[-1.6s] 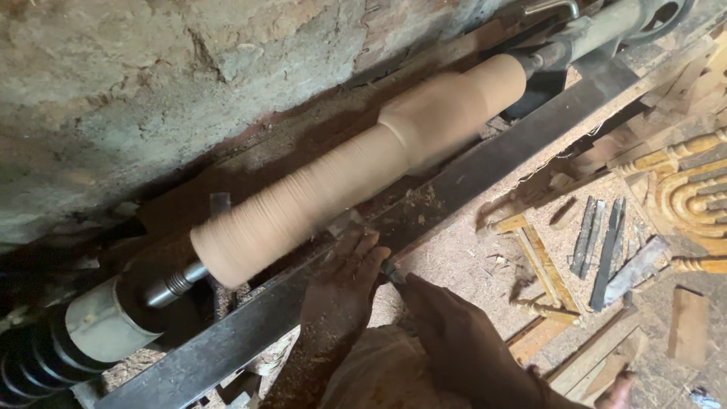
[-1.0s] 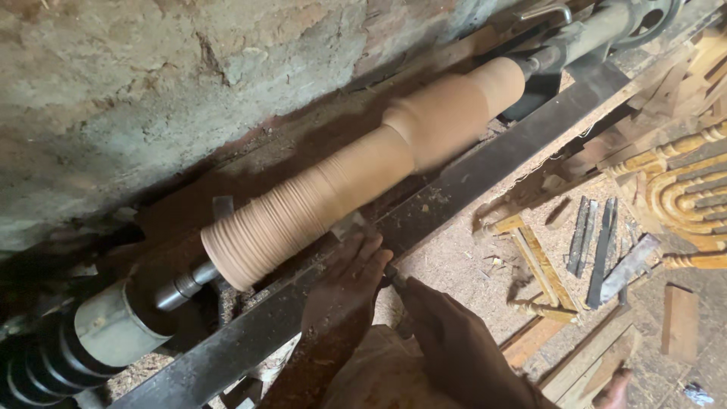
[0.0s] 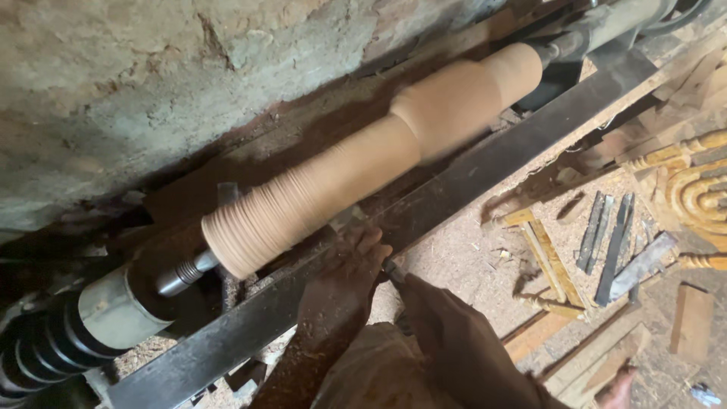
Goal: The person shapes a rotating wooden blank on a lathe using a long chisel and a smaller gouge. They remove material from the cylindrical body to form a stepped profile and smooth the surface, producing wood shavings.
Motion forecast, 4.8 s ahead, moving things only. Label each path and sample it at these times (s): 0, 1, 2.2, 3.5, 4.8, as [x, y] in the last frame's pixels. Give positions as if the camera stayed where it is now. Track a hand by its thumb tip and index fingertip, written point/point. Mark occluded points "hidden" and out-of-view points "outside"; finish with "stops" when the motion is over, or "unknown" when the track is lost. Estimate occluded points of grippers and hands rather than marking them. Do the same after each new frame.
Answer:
wide flat chisel with wooden handle: [391, 268] [371, 285] [357, 292] [320, 320] [314, 323]
left hand: [374, 270]/[381, 246] [357, 282]/[365, 259] [345, 282]/[349, 263] [308, 309]/[312, 287] [305, 305]/[311, 288]
right hand: [416, 313]/[413, 281] [389, 330]/[387, 298] [383, 337]/[370, 287] [349, 373]/[338, 321] [332, 370]/[329, 330]

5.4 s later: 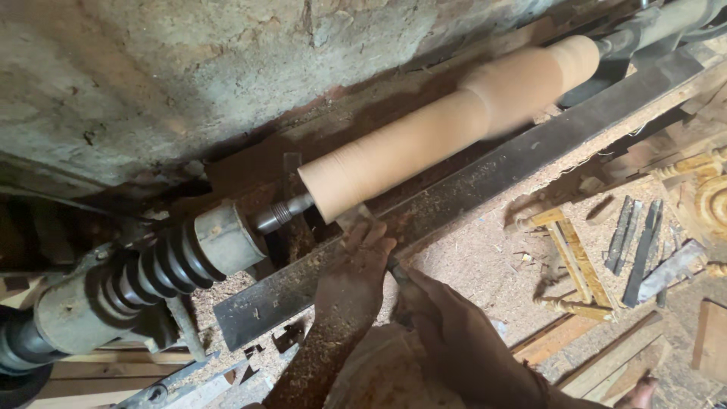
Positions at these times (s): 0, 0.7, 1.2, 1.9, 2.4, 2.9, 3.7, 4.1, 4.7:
wide flat chisel with wooden handle: [393, 266] [392, 266] [411, 255] [453, 237] [483, 233] [480, 230] [464, 230] [454, 234] [428, 249]
left hand: [380, 255]/[385, 240] [379, 258]/[388, 237] [398, 246]/[405, 226] [424, 228]/[409, 186] [396, 163]/[353, 132] [403, 159]/[363, 129] [460, 224]/[443, 178] [467, 246]/[448, 221] [447, 258]/[422, 240]
right hand: [418, 306]/[412, 270] [418, 313]/[412, 272] [438, 304]/[433, 262] [474, 277]/[467, 250] [500, 277]/[494, 241] [495, 275]/[491, 240] [478, 265]/[471, 229] [469, 269]/[462, 240] [445, 291]/[440, 264]

